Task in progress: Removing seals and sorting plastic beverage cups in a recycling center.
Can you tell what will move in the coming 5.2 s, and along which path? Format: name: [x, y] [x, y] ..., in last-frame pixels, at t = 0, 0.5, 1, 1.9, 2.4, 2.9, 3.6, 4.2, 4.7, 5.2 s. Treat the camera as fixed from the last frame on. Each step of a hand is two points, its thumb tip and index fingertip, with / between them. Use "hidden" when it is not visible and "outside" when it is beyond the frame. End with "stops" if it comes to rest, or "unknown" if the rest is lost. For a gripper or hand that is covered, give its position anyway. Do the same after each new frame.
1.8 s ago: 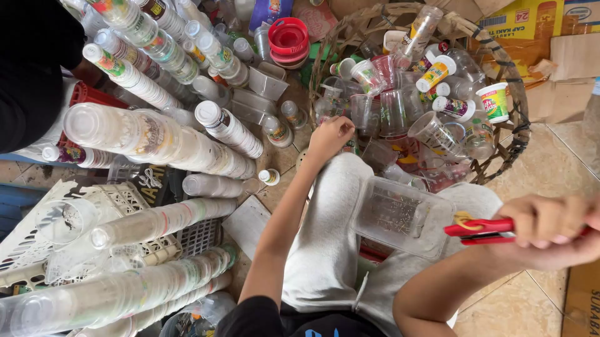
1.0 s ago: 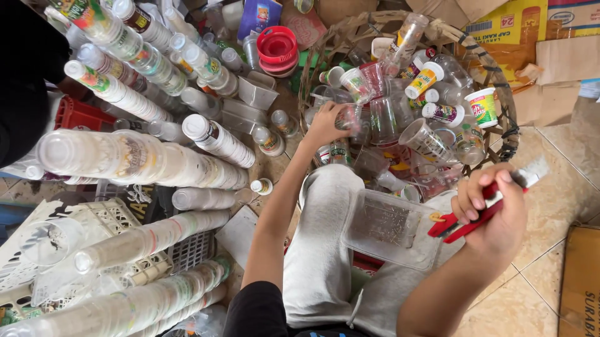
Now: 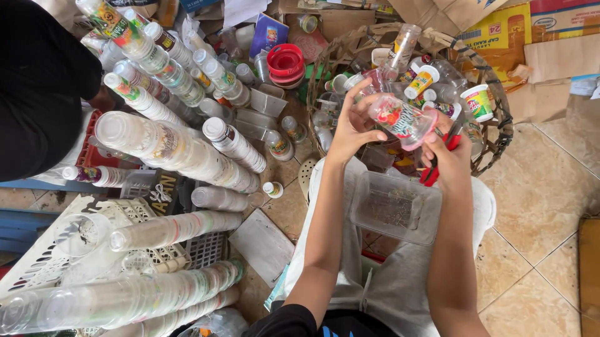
red utility knife: [444, 153] [421, 148] [417, 148] [422, 151] [419, 154] [420, 150] [410, 147] [404, 154] [407, 157] [404, 172]
clear printed cup with pink rim: [403, 121] [381, 119] [370, 124] [369, 137] [369, 139] [368, 139] [363, 136] [354, 135] [361, 137] [374, 145]
left hand: [389, 139]/[368, 78] [395, 128]/[389, 112] [383, 125]/[379, 107] [382, 138]/[375, 119] [383, 131]/[379, 108] [378, 143]/[374, 122] [382, 134]/[376, 119] [366, 135]/[366, 121] [366, 129]/[368, 121] [397, 145]/[386, 123]
right hand: [427, 133]/[429, 112] [399, 138]/[407, 121] [387, 148]/[398, 123] [387, 164]/[395, 140] [388, 164]/[393, 138] [384, 163]/[394, 118] [378, 160]/[390, 119] [368, 163]/[385, 127] [374, 161]/[390, 131] [388, 173]/[394, 140]

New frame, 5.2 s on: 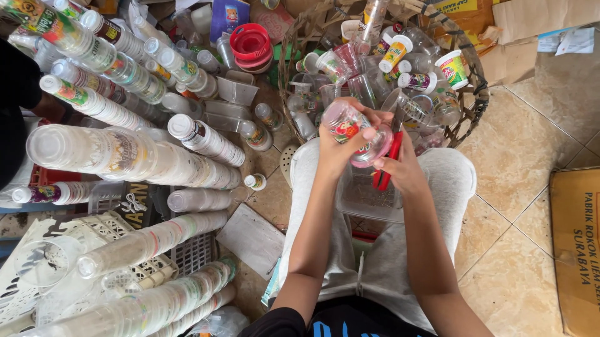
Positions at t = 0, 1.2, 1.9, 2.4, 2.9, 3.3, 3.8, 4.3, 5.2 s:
red utility knife: [390, 156] [388, 155] [378, 158] [379, 147] [392, 147] [414, 139] [413, 134] [454, 178] [457, 215]
clear printed cup with pink rim: [356, 132] [343, 125] [337, 126] [338, 123] [302, 112] [321, 118] [345, 116] [383, 146] [424, 171]
clear printed cup with red fruit label: hidden hidden hidden hidden [358, 120] [381, 108] [386, 127] hidden hidden
left hand: [381, 132]/[366, 108] [346, 109]/[334, 102] [334, 110]/[326, 106] [336, 106]/[330, 103] [297, 99]/[297, 95] [294, 102]/[311, 94] [351, 125]/[336, 87] [407, 165]/[371, 102] [448, 192]/[407, 136]
right hand: [374, 160]/[376, 123] [364, 145]/[370, 138] [362, 142]/[355, 128] [359, 134]/[361, 135] [371, 128]/[371, 128] [390, 119]/[398, 117] [394, 114]/[409, 102] [414, 145]/[426, 153] [484, 234]/[440, 212]

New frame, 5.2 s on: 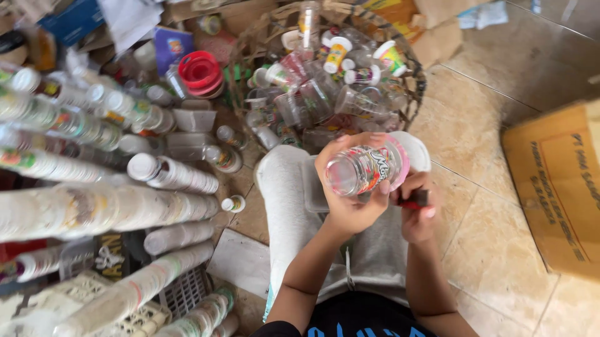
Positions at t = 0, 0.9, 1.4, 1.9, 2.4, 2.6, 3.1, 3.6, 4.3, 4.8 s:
red utility knife: [415, 198] [465, 256] [444, 240] [424, 216] [413, 202] [401, 206] [396, 206] [399, 205] [400, 202] [401, 197]
clear printed cup with pink rim: [368, 167] [435, 198] [417, 186] [389, 177] [364, 187] [356, 185] [351, 180] [352, 185] [358, 183] [363, 179]
left hand: [395, 181]/[346, 138] [454, 205]/[435, 160] [450, 197]/[402, 155] [423, 172]/[366, 137] [388, 177]/[338, 162] [374, 173]/[332, 158] [368, 167]/[325, 153] [369, 174]/[329, 162] [378, 176]/[338, 161] [388, 175]/[350, 155]
right hand: [439, 210]/[402, 199] [455, 256]/[450, 244] [439, 251]/[422, 228] [422, 232]/[412, 211] [404, 208]/[394, 199] [391, 214]/[384, 203] [387, 214]/[381, 203] [391, 212]/[384, 201] [399, 195]/[389, 204] [403, 194]/[396, 208]

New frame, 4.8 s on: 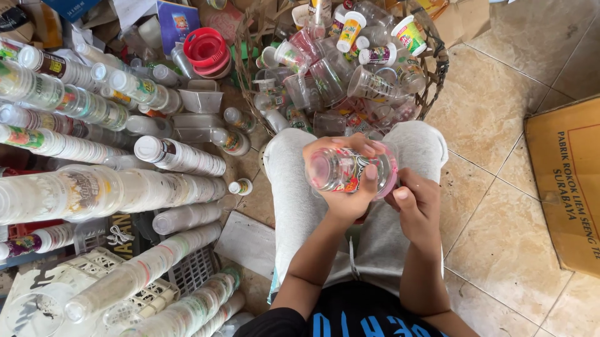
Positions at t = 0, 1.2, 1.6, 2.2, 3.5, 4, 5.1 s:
red utility knife: [396, 189] [390, 197] [396, 200] [386, 190] [375, 166] [388, 186] [397, 196]
clear printed cup with pink rim: [353, 170] [355, 172] [360, 174] [353, 158] [317, 142] [328, 142] [350, 180]
left hand: [380, 168]/[341, 145] [384, 172]/[348, 149] [387, 170]/[349, 150] [378, 154]/[346, 136] [345, 139]/[313, 106] [349, 144]/[300, 114] [360, 174]/[320, 151]
right hand: [397, 187]/[390, 200] [395, 182]/[390, 199] [402, 187]/[393, 198] [400, 177]/[376, 173] [363, 164]/[365, 188] [403, 178]/[379, 179] [390, 212]/[382, 181]

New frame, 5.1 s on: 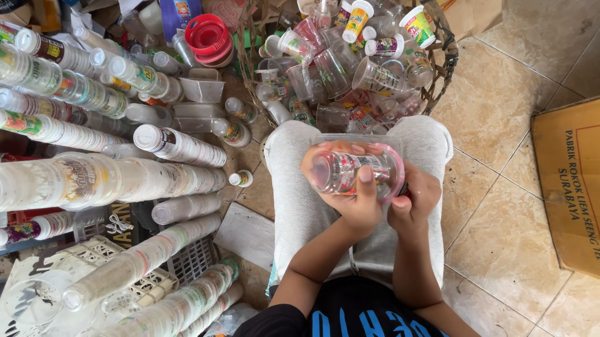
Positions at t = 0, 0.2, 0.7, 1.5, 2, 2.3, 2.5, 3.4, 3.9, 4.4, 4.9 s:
red utility knife: [403, 192] [392, 198] [391, 180] [417, 177] [420, 180] [421, 180] [420, 180] [404, 187] [396, 187] [391, 183] [413, 181]
clear printed cup with pink rim: [357, 174] [348, 170] [351, 157] [368, 138] [369, 129] [372, 128] [374, 130] [361, 156] [352, 158] [341, 153] [332, 149]
left hand: [367, 168]/[327, 144] [356, 161]/[317, 139] [359, 145]/[323, 129] [326, 141]/[355, 104] [337, 135]/[339, 111] [344, 140]/[329, 110] [343, 146]/[340, 119] [364, 142]/[333, 127] [343, 142]/[321, 131] [333, 139]/[307, 130] [330, 144]/[301, 124]
right hand: [396, 208]/[388, 177] [381, 211]/[376, 193] [384, 186]/[379, 183] [433, 170]/[407, 179] [432, 165]/[413, 177] [434, 164]/[415, 175] [433, 165]/[415, 177] [392, 191]/[385, 184] [377, 186]/[378, 177] [373, 185]/[387, 165] [404, 181]/[407, 173]

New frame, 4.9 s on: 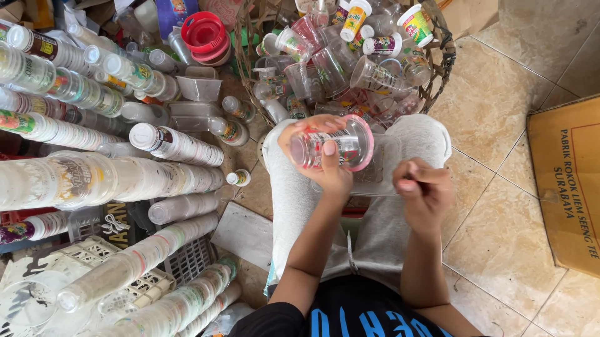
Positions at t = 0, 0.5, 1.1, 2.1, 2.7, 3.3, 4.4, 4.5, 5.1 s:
red utility knife: [412, 180] [389, 167] [390, 181] [389, 184] [397, 178] [398, 172] [408, 189] stops
clear printed cup with pink rim: [332, 147] [339, 152] [340, 157] [339, 161] [351, 161] [356, 158] [369, 171] [368, 171] [368, 176]
left hand: [329, 142]/[300, 122] [370, 176]/[301, 130] [339, 162]/[297, 126] [345, 158]/[299, 137] [360, 162]/[318, 139] [363, 154]/[323, 128] [387, 180]/[346, 138] [385, 180]/[345, 138] [387, 189]/[350, 151]
right hand: [403, 180]/[406, 171] [370, 164]/[369, 155] [385, 185]/[381, 178] [376, 184]/[380, 179] [388, 179]/[386, 182] [396, 175]/[391, 176] [419, 188]/[403, 187] stops

